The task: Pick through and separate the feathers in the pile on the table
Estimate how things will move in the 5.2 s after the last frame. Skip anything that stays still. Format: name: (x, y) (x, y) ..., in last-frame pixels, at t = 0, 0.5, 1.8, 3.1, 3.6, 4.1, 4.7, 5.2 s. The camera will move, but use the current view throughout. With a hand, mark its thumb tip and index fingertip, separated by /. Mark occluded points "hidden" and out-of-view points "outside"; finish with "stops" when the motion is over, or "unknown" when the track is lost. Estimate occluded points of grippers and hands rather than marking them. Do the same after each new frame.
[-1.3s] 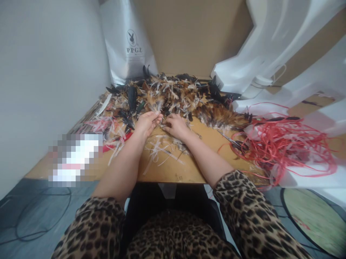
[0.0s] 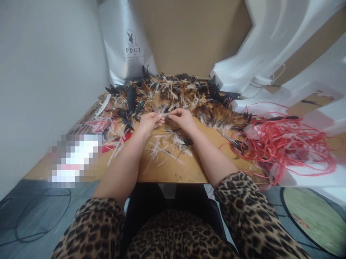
right hand: (169, 116)/(170, 117) (168, 113)/(169, 115) (167, 129)/(168, 129) (166, 116)/(168, 116) (170, 111)/(173, 114) (169, 113)/(171, 115) (173, 113)/(173, 114) (181, 122)/(178, 122)

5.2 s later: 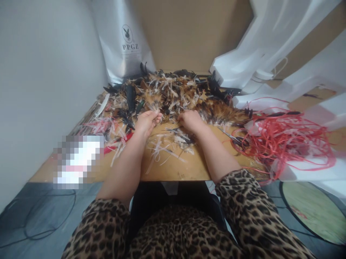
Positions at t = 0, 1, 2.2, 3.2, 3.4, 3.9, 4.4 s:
bunch of brown feathers: (154, 104) (159, 106) (164, 105) (161, 106) (157, 105) stops
left hand: (160, 111)/(159, 113) (164, 116)/(165, 116) (167, 115)/(168, 116) (167, 115)/(167, 117) (164, 113)/(164, 115) stops
right hand: (182, 121)/(179, 121) (181, 113)/(179, 114) (171, 110)/(171, 112) (171, 115)/(171, 115) (180, 123)/(178, 123) (184, 123)/(182, 124) (184, 126)/(183, 126)

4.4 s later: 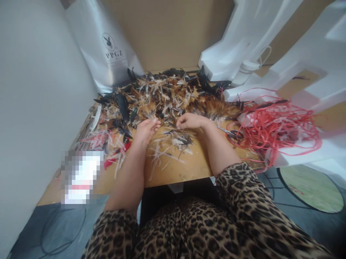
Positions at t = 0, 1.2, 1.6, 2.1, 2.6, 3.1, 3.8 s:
bunch of brown feathers: (149, 113) (154, 114) (157, 113) (157, 114) (157, 114) (153, 113) (148, 112)
brown feather: hidden (168, 109) (164, 115) (163, 113) hidden hidden hidden
left hand: (158, 120)/(157, 121) (160, 123)/(161, 123) (163, 123)/(164, 124) (162, 123)/(163, 123) (164, 124)/(163, 125) (159, 122)/(159, 121) (156, 119)/(155, 119)
right hand: (179, 129)/(178, 130) (172, 113)/(171, 111) (164, 118)/(168, 122) (165, 116)/(167, 118) (163, 118)/(164, 119) (167, 118)/(164, 116) (176, 117)/(174, 117)

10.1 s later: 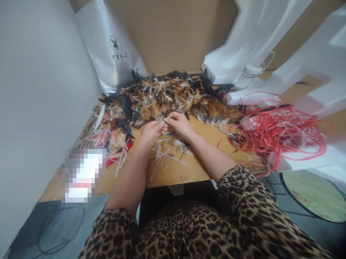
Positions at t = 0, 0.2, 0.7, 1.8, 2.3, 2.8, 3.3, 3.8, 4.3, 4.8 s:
bunch of brown feathers: (159, 114) (160, 114) (161, 114) (155, 112) (152, 113) (154, 113) (159, 117) stops
brown feather: hidden hidden hidden hidden hidden (175, 113) (173, 114) (171, 113) (165, 116) hidden
right hand: (165, 119)/(168, 120) (165, 119)/(169, 121) (165, 118)/(169, 121) (178, 113)/(178, 114) (181, 119)/(179, 120) (179, 116)/(178, 116) (176, 112)/(178, 112) (174, 112)/(175, 111) (166, 118)/(168, 120) (166, 119)/(167, 121)

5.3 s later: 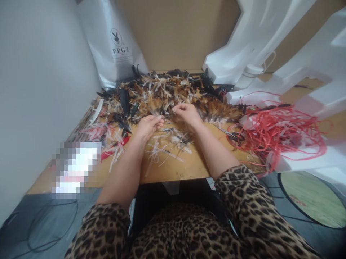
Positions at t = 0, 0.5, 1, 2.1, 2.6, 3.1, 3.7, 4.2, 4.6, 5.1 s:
brown feather: hidden hidden hidden hidden (183, 113) (167, 108) (163, 110) hidden hidden hidden
right hand: (173, 110)/(173, 111) (180, 121)/(180, 122) (167, 113)/(169, 114) (184, 116)/(184, 117) (183, 118)/(184, 120) (168, 109)/(170, 112) (166, 115)/(168, 118) (164, 113)/(168, 116) (163, 114)/(167, 117) (188, 112)/(188, 113)

